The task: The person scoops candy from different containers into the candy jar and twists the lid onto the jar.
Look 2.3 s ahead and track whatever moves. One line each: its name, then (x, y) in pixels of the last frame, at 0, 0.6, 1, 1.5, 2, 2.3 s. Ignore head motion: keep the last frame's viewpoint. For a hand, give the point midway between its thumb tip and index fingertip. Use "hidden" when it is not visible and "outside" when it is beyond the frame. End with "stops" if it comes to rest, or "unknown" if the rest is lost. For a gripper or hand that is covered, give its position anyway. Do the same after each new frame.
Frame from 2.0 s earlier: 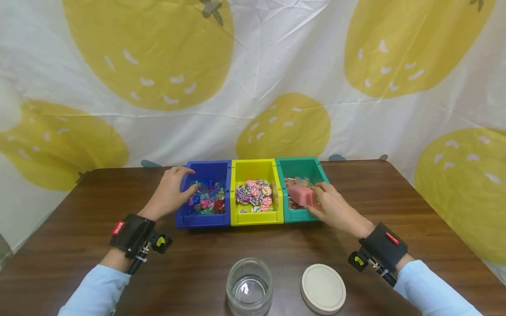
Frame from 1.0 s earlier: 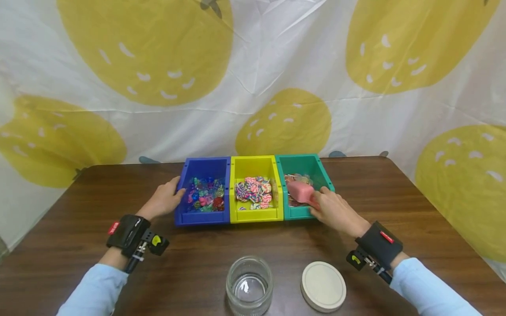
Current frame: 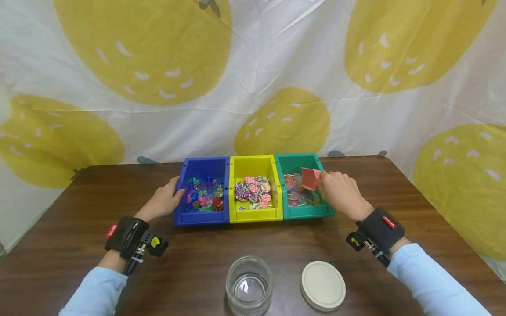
pink plastic scoop: (312, 179) (306, 179) (307, 181) (309, 185) (311, 188) (307, 191)
right hand: (314, 182) (308, 187) (303, 189) (311, 183) stops

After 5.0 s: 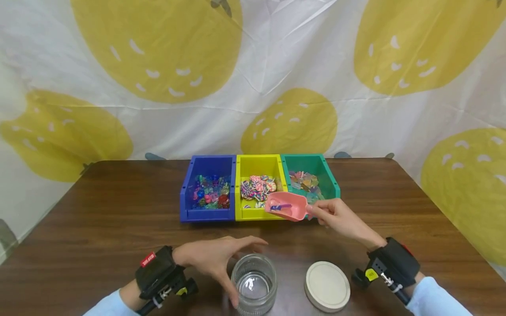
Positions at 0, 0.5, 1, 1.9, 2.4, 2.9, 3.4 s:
pink plastic scoop: (291, 206) (290, 221) (294, 224) (294, 228) (295, 228) (293, 223) (278, 184)
clear glass jar: (254, 284) (257, 278) (264, 256) stops
scoopful of translucent lollipop candies: (280, 207) (279, 224) (281, 227) (271, 243) (266, 253) stops
left hand: (252, 260) (253, 260) (261, 241) (261, 242) (261, 242) (254, 236) (210, 190)
right hand: (301, 211) (301, 222) (304, 224) (302, 226) (302, 228) (302, 220) (281, 185)

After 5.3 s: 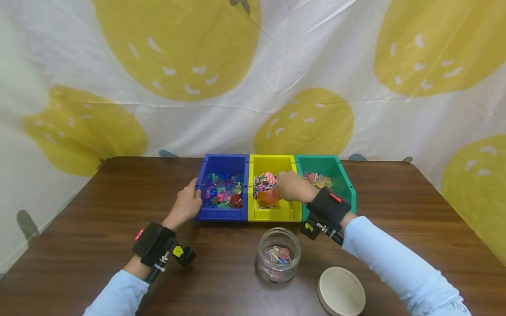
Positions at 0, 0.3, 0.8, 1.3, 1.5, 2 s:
pink plastic scoop: (270, 197) (270, 188) (266, 183) (270, 182) (272, 180) (279, 177)

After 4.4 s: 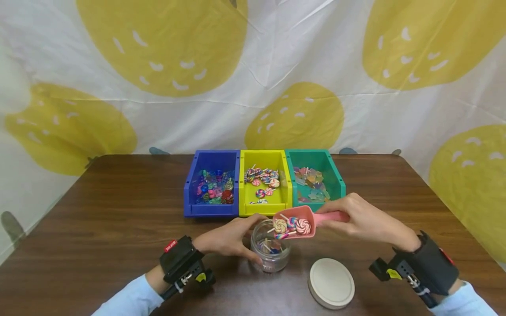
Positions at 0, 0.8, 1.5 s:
scoopful of swirl lollipop candies: (290, 226) (270, 243) (270, 243)
left hand: (262, 234) (262, 234) (248, 218)

